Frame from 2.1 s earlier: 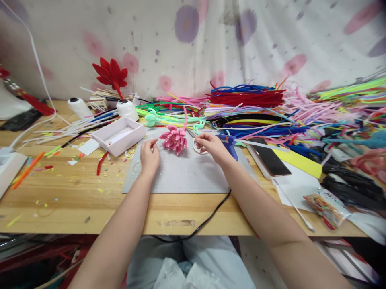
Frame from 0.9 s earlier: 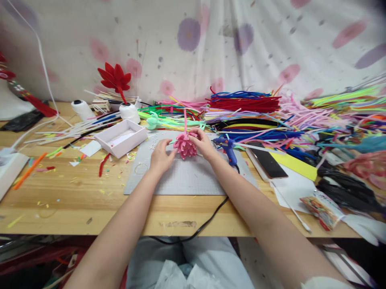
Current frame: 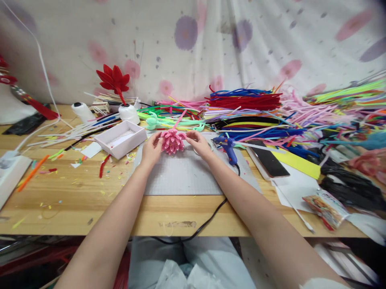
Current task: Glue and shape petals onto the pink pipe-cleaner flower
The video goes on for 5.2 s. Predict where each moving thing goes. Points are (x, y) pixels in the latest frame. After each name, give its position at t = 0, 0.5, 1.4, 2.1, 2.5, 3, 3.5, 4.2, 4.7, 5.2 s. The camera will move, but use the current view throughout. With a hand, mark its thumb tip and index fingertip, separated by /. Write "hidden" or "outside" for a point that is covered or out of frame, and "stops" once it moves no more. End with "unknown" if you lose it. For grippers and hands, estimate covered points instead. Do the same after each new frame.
blue hot glue gun: (227, 146) (227, 146) (227, 146) (227, 146) (227, 146) (233, 141) (213, 152) stops
left hand: (163, 139)/(164, 133) (153, 142)/(154, 137) (193, 159)/(193, 155) (191, 156)/(191, 157) (187, 155)/(185, 154) stops
right hand: (185, 138)/(186, 136) (189, 148)/(188, 144) (194, 156)/(198, 151) (191, 154)/(196, 151) (227, 164)/(233, 169) (223, 143)/(223, 147) (208, 156)/(211, 164) stops

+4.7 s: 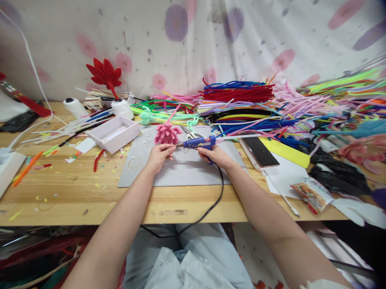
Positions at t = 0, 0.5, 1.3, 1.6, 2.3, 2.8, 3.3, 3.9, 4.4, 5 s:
blue hot glue gun: (201, 144) (202, 144) (221, 134) (214, 135) stops
left hand: (177, 149)/(176, 147) (177, 148)/(175, 147) (174, 145)/(172, 144) (166, 142)/(165, 141) (162, 135)/(161, 134) (161, 135)/(160, 135) stops
right hand: (197, 148)/(203, 156) (197, 149)/(202, 156) (213, 134)/(215, 141) (208, 140)/(213, 140) (169, 132)/(165, 130) (163, 129)/(159, 130) (161, 129)/(158, 131) stops

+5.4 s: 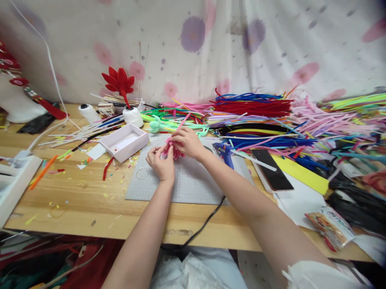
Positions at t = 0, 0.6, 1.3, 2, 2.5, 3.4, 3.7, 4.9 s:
blue hot glue gun: (225, 153) (225, 153) (225, 153) (225, 153) (224, 150) (206, 160) (206, 161) (203, 162)
left hand: (171, 147)/(166, 146) (125, 144)/(134, 151) (153, 155)/(154, 148) (152, 151)/(151, 147) (172, 163)/(166, 161) (173, 163)/(169, 160) (174, 165)/(170, 161) (174, 161)/(171, 160)
right hand: (174, 143)/(169, 142) (195, 153)/(185, 149) (201, 167)/(194, 167) (219, 181)/(214, 178) (217, 154)/(222, 154) (199, 166)/(200, 167) (199, 166)/(200, 167) (197, 168)/(198, 167)

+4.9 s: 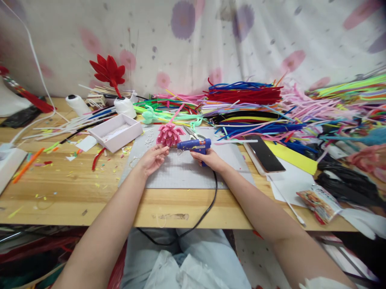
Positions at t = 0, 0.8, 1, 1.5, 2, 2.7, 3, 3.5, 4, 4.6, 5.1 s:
pink pipe-cleaner flower: (169, 135) (169, 135) (169, 135) (169, 135) (169, 135) (169, 135) (169, 135) (169, 135) (166, 136) (164, 139) (162, 140)
blue hot glue gun: (197, 145) (196, 145) (196, 145) (196, 145) (198, 144) (219, 135) stops
left hand: (168, 149)/(165, 147) (169, 148)/(166, 147) (169, 148)/(166, 147) (169, 149)/(165, 148) (170, 150)/(166, 148) (168, 149)/(163, 147) (168, 149)/(163, 148) (152, 136)/(146, 137) (157, 137)/(155, 138) (152, 135)/(150, 139) (150, 136)/(148, 141)
right hand: (190, 153)/(193, 154) (190, 154)/(193, 154) (189, 153)/(193, 155) (189, 153)/(192, 155) (191, 152)/(193, 153) (212, 138)/(217, 141) (211, 138)/(217, 141) (208, 156)/(213, 154) (166, 127)/(163, 127) (156, 128)/(152, 130) (153, 129)/(150, 130)

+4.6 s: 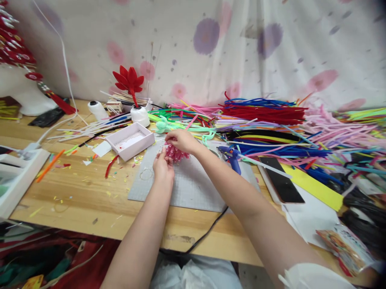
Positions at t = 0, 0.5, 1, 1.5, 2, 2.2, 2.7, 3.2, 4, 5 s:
left hand: (165, 148)/(163, 152) (162, 147)/(161, 153) (161, 145)/(160, 152) (161, 144)/(160, 149) (160, 145)/(159, 149) (160, 145)/(159, 148) (160, 144)/(161, 145) (160, 143)/(163, 144) (167, 145)/(163, 142) (164, 148)/(154, 143)

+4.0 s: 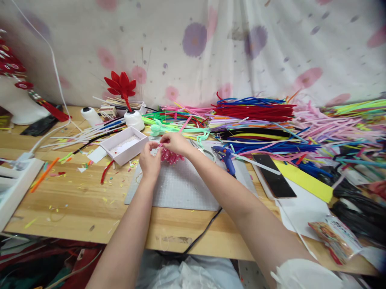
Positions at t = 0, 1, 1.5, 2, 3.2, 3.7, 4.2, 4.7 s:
white-handled scissors: (206, 153) (206, 153) (206, 153) (201, 158) (208, 170) (213, 185) (206, 194) (221, 190)
left hand: (162, 148)/(158, 145) (158, 152)/(148, 147) (139, 156)/(137, 153) (156, 158)/(153, 153) (153, 149)/(151, 153) (167, 161)/(165, 163) (174, 175)/(171, 177) (178, 164)/(180, 161)
right hand: (163, 144)/(160, 145) (169, 144)/(162, 139) (192, 151)/(190, 152) (206, 161)/(201, 158) (201, 172)/(208, 166) (203, 178)/(206, 173) (194, 181)/(204, 180) (209, 183)/(217, 181)

